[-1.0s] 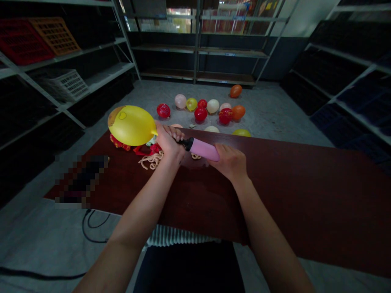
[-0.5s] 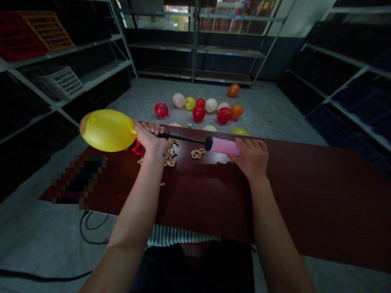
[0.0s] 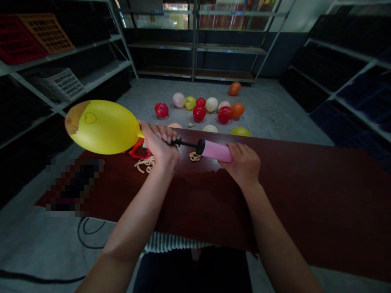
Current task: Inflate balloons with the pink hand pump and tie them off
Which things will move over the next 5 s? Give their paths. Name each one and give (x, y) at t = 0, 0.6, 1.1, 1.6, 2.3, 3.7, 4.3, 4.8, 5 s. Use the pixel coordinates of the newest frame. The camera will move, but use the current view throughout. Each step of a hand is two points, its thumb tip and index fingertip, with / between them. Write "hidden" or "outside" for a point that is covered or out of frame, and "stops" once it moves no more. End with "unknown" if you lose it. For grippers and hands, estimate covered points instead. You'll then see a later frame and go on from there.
yellow balloon with cartoon print: (103, 127) (115, 130) (106, 134) (128, 128) (103, 134) (104, 136) (129, 134) (109, 138) (107, 137)
pink hand pump: (210, 149) (204, 150) (220, 149) (202, 152) (218, 149) (218, 149) (202, 153) (219, 150) (220, 150)
left hand: (135, 117)/(157, 139) (143, 118)/(159, 138) (131, 119)/(146, 136) (158, 122)/(172, 142) (126, 117)/(145, 136) (135, 123)/(145, 136) (162, 127)/(172, 142) (142, 124)/(150, 138) (138, 122)/(148, 138)
right hand: (221, 155)/(227, 147) (217, 156)/(223, 148) (232, 154)/(236, 146) (213, 160)/(217, 151) (232, 154)/(236, 144) (231, 155)/(235, 145) (210, 162)/(216, 155) (234, 155)/(237, 146) (234, 155)/(238, 146)

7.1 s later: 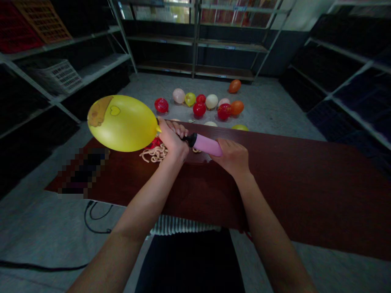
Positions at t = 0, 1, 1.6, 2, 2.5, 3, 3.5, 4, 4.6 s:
yellow balloon with cartoon print: (123, 123) (122, 122) (118, 122) (106, 130) (122, 118) (121, 127) (106, 132) (124, 116) (106, 119)
pink hand pump: (201, 142) (211, 142) (206, 141) (220, 140) (202, 142) (202, 142) (218, 141) (203, 145) (216, 142)
left hand: (159, 112)/(172, 132) (157, 116)/(165, 131) (155, 115)/(163, 131) (138, 113)/(145, 128) (158, 114)/(168, 132) (156, 114)/(167, 131) (139, 116)/(149, 130) (163, 116)/(174, 134) (142, 114)/(157, 130)
right hand: (211, 151)/(216, 145) (222, 148)/(227, 141) (218, 147)/(223, 138) (236, 144)/(238, 136) (215, 148)/(220, 142) (214, 147)/(218, 139) (231, 146)/(235, 138) (211, 155)/(216, 148) (227, 147)/(232, 139)

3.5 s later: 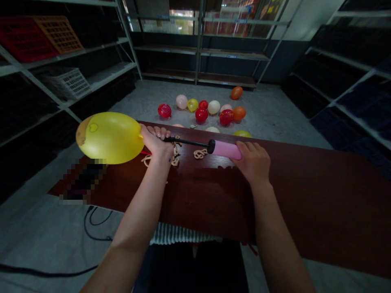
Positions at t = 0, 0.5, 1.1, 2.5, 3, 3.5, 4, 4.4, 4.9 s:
yellow balloon with cartoon print: (110, 138) (128, 123) (111, 126) (110, 132) (116, 140) (124, 121) (114, 131) (107, 132) (110, 111)
pink hand pump: (220, 148) (204, 152) (217, 149) (213, 149) (227, 150) (205, 152) (212, 148) (224, 149) (203, 152)
left hand: (143, 122)/(152, 136) (165, 123)/(176, 141) (146, 121)/(160, 137) (144, 115)/(160, 136) (142, 118)/(155, 136) (163, 122)/(175, 142) (144, 119)/(156, 136) (135, 119)/(153, 135) (159, 121)/(172, 140)
right hand: (233, 153)/(236, 145) (212, 162)/(217, 155) (229, 155)/(234, 146) (224, 155)/(229, 146) (235, 154)/(240, 147) (212, 159)/(219, 151) (225, 153)/(229, 145) (233, 154)/(238, 146) (210, 159)/(218, 154)

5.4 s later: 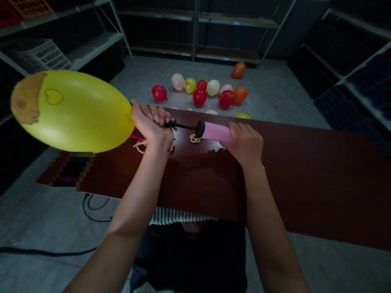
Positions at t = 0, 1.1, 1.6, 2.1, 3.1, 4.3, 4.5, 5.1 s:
yellow balloon with cartoon print: (74, 111) (89, 102) (78, 97) (92, 124) (90, 108) (94, 103) (101, 115) (85, 119)
pink hand pump: (210, 131) (198, 136) (217, 132) (224, 134) (203, 133) (196, 134) (198, 134) (223, 133)
left hand: (131, 99)/(148, 118) (144, 104)/(162, 123) (133, 99)/(148, 121) (127, 99)/(151, 120) (135, 96)/(155, 123) (146, 102)/(161, 125) (141, 102)/(156, 124) (122, 102)/(139, 120)
right hand: (223, 136)/(228, 128) (207, 144)/(214, 137) (229, 136)/(234, 128) (233, 137)/(239, 131) (215, 139)/(221, 130) (208, 143)/(214, 137) (211, 141)/(216, 134) (234, 138)/(239, 131)

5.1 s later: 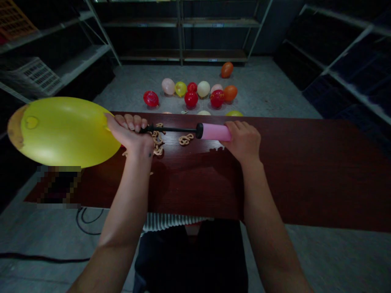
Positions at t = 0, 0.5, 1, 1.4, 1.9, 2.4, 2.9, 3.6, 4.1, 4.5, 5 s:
yellow balloon with cartoon print: (64, 132) (74, 111) (68, 122) (61, 129) (66, 111) (75, 124) (63, 123) (75, 110) (56, 131) (58, 128) (69, 112)
pink hand pump: (208, 132) (186, 138) (198, 134) (208, 132) (186, 138) (189, 136) (206, 132) (185, 138) (203, 133) (205, 135) (187, 139)
left hand: (104, 111)/(123, 127) (124, 111)/(149, 131) (112, 110)/(139, 127) (95, 104)/(123, 126) (125, 111)/(147, 131) (123, 108)/(141, 129) (109, 108)/(122, 128) (124, 108)/(145, 132) (123, 113)/(131, 131) (116, 113)/(125, 131) (132, 112)/(148, 134)
right hand: (222, 136)/(226, 128) (197, 145)/(203, 137) (212, 138)/(218, 129) (224, 133)/(228, 127) (198, 146)/(204, 138) (202, 141)/(209, 133) (221, 133)/(228, 127) (197, 146)/(203, 137) (220, 135)/(224, 128) (216, 139)/(222, 131) (198, 148)/(203, 138)

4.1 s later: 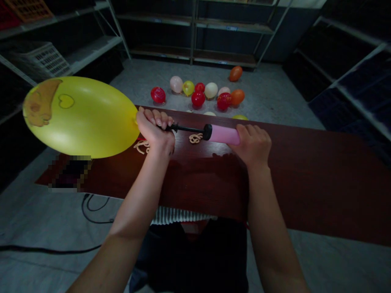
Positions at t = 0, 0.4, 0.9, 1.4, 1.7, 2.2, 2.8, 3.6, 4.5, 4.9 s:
yellow balloon with cartoon print: (82, 117) (84, 114) (97, 100) (84, 110) (80, 114) (91, 109) (95, 110) (89, 110) (69, 113) (72, 111)
pink hand pump: (217, 133) (219, 135) (200, 138) (206, 135) (219, 134) (206, 139) (198, 135) (208, 138) stops
left hand: (142, 106)/(150, 124) (136, 106)/(144, 124) (152, 106)/(166, 129) (141, 102)/(152, 124) (138, 104)/(145, 124) (145, 105)/(161, 127) (142, 105)/(158, 127) (141, 104)/(157, 127) (135, 104)/(151, 124) (132, 104)/(144, 124)
right hand: (231, 137)/(236, 131) (226, 140)/(233, 133) (208, 148)/(214, 139) (218, 139)/(224, 132) (230, 137)/(236, 131) (214, 146)/(219, 138) (210, 141)/(216, 134) (217, 145)/(222, 137) (223, 141)/(230, 133) (219, 144)/(225, 138)

